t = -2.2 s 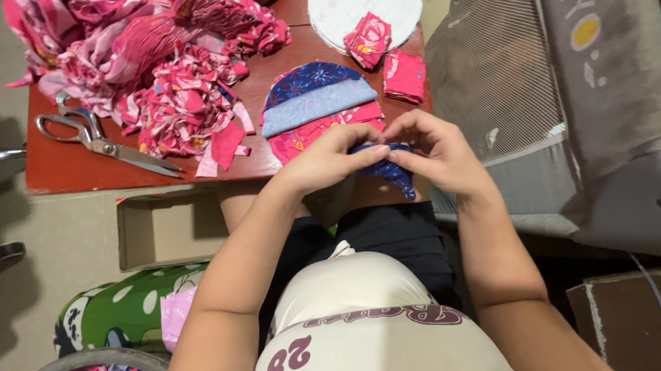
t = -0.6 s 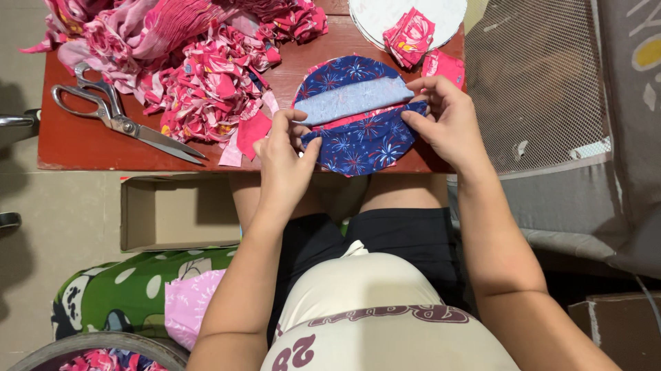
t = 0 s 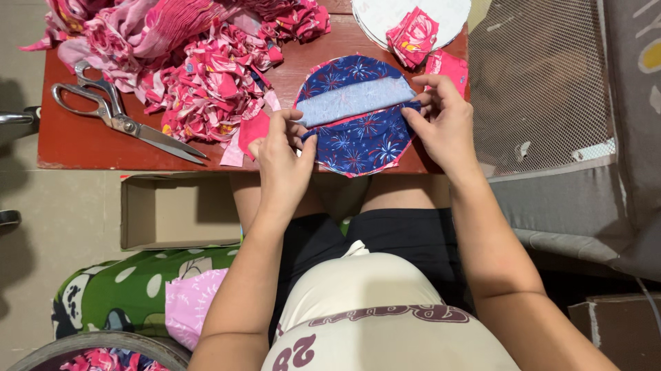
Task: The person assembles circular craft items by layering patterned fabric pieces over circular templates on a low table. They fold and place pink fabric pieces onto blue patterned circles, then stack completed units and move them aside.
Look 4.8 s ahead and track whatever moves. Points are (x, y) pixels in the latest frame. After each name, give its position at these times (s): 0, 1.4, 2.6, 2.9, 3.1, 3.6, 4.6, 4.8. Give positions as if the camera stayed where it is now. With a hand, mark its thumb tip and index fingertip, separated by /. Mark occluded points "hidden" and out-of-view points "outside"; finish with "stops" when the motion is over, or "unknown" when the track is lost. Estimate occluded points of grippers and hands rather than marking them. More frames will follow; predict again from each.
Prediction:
left hand: (314, 139)/(299, 116) (323, 105)/(319, 91) (331, 147)/(327, 141) (304, 157)/(301, 143) (329, 169)/(328, 159) (344, 151)/(350, 128) (318, 163)/(319, 133) (345, 129)/(342, 92)
right hand: (406, 110)/(415, 82) (383, 87)/(384, 78) (401, 127)/(402, 123) (413, 132)/(409, 124) (383, 163)/(367, 147) (376, 147)/(361, 129) (377, 161)/(384, 127) (334, 179)/(358, 120)

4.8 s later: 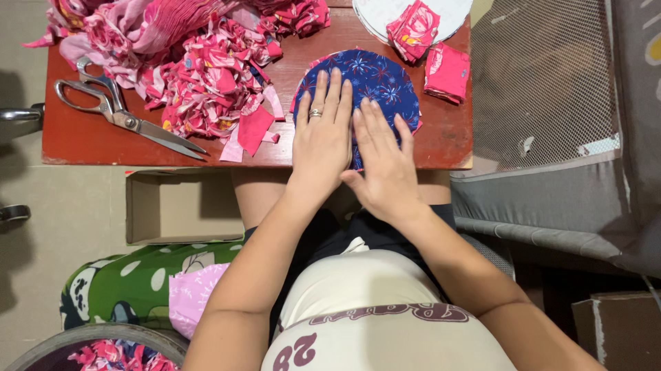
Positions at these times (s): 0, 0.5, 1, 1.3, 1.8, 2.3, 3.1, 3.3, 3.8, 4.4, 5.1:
round blue and pink layered fabric pad: (357, 108) (357, 111) (353, 115) (353, 112) (351, 114) (356, 115) (354, 124) (353, 130) (361, 150) (365, 161) (370, 172)
left hand: (347, 120)/(344, 81) (361, 124)/(345, 78) (366, 114)/(354, 67) (366, 114)/(351, 66) (364, 111)/(350, 69) (365, 109)/(352, 66) (376, 118)/(367, 76) (375, 126)/(368, 84) (382, 148)/(373, 103) (324, 166)/(334, 169) (333, 171)/(342, 173)
right hand: (336, 171)/(360, 111) (325, 144)/(354, 85) (337, 119)/(351, 61) (337, 116)/(355, 65) (344, 110)/(364, 63) unknown

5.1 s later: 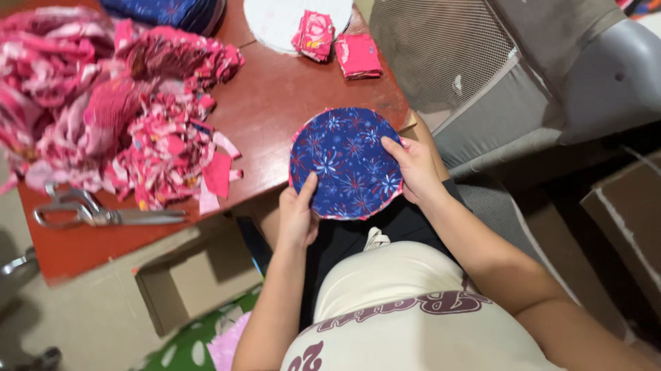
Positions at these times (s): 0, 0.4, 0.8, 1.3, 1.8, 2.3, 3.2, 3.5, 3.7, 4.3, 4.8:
round blue and pink layered fabric pad: (346, 163) (367, 185) (436, 218) (611, 277) outside (658, 267) (649, 256) outside outside outside outside
left hand: (313, 176)/(323, 174) (330, 190)/(340, 190) (403, 216)/(412, 213) (581, 260)/(591, 263) outside (642, 255)/(641, 257) (618, 250)/(609, 235) (624, 257)/(623, 240) (637, 267)/(648, 256) outside (580, 207)/(584, 179)
right hand: (385, 140)/(375, 142) (410, 173)/(399, 172) (491, 220)/(480, 216) outside outside outside outside outside outside outside (631, 199)/(634, 183)

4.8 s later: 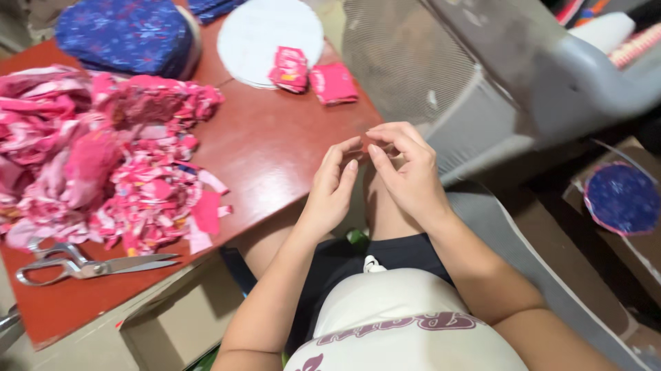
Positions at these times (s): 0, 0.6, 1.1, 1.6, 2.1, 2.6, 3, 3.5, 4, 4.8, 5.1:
stack of pink floral fabric squares: (289, 69) (289, 69) (289, 69) (310, 65) (283, 67) (227, 118) (218, 126) (219, 123) (222, 122) (217, 136) (210, 142)
stack of bright pink fabric squares: (334, 83) (334, 83) (334, 83) (334, 83) (334, 83) (334, 83) (329, 77) (255, 99) (252, 75) (214, 109) (209, 116)
round calendar paper template: (270, 40) (270, 40) (270, 40) (270, 40) (270, 40) (270, 40) (270, 40) (270, 40) (270, 40) (270, 40) (280, 25)
left hand: (355, 163)/(360, 141) (299, 128)/(295, 106) (305, 117)/(299, 98) (324, 100)/(310, 75) (292, 114)/(275, 96) (280, 134)/(246, 113) (293, 138)/(264, 113) (268, 138)/(239, 117) (263, 138)/(239, 116) (254, 137)/(251, 134) (287, 120)/(283, 99)
right hand: (372, 148)/(370, 135) (315, 115)/(313, 106) (321, 80)/(319, 72) (314, 65)/(323, 61) (293, 61)/(293, 41) (271, 101)/(265, 89) (328, 104)/(324, 74) (277, 117)/(257, 100) (263, 82)/(250, 68) (251, 108)/(227, 99) (295, 71)/(292, 65)

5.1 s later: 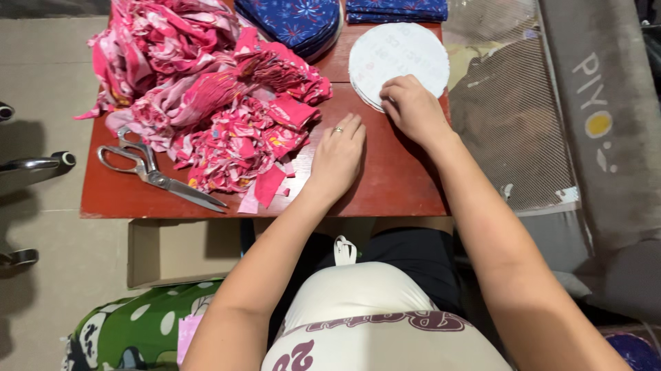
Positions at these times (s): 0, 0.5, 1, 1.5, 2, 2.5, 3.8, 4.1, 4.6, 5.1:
round calendar paper template: (399, 65) (396, 65) (396, 64) (396, 64) (398, 71) (374, 163) (364, 169) (367, 165) (365, 173) (362, 173)
left hand: (355, 146)/(361, 126) (360, 137)/(363, 115) (361, 135)/(364, 113) (361, 136)/(365, 109) (374, 138)/(372, 109) (340, 145)/(329, 99) (324, 195)/(327, 191) (340, 193)/(335, 184) (340, 223)/(336, 189) (319, 168)/(315, 165)
right hand: (384, 104)/(384, 97) (378, 109)/(380, 102) (379, 106)/(381, 103) (379, 102)/(379, 101) (391, 97)/(390, 97) (412, 152)/(408, 149) (359, 180)/(356, 153) (342, 185)/(355, 147) (346, 194)/(352, 159) (388, 188)/(390, 165)

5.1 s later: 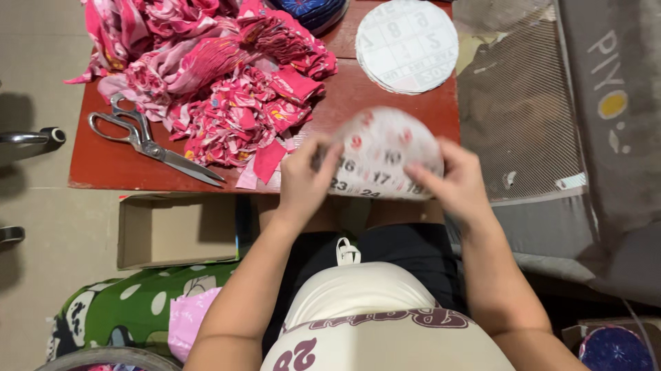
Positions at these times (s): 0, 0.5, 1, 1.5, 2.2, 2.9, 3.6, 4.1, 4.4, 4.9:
round calendar paper template: (382, 157) (370, 150) (370, 148) (376, 152) (384, 160) stops
blue firework-print fabric piece: (310, 8) (310, 8) (310, 8) (310, 8) outside outside (366, 7) (417, 116) (413, 159) (381, 155)
left hand: (338, 151)/(333, 148) (383, 158)/(373, 121) (374, 159)/(357, 122) (371, 144)/(356, 113) (331, 83)/(312, 49) (330, 84)/(315, 51) (367, 28)/outside (405, 90)/(398, 82) (371, 152)/(373, 131) (341, 144)/(332, 128)
right hand: (408, 173)/(409, 149) (395, 137)/(408, 106) (385, 150)/(380, 129) (383, 131)/(381, 121) (323, 39)/(321, 29) (321, 31)/(321, 28) outside (418, 134)/(413, 112) (426, 139)/(421, 119) (412, 145)/(410, 137)

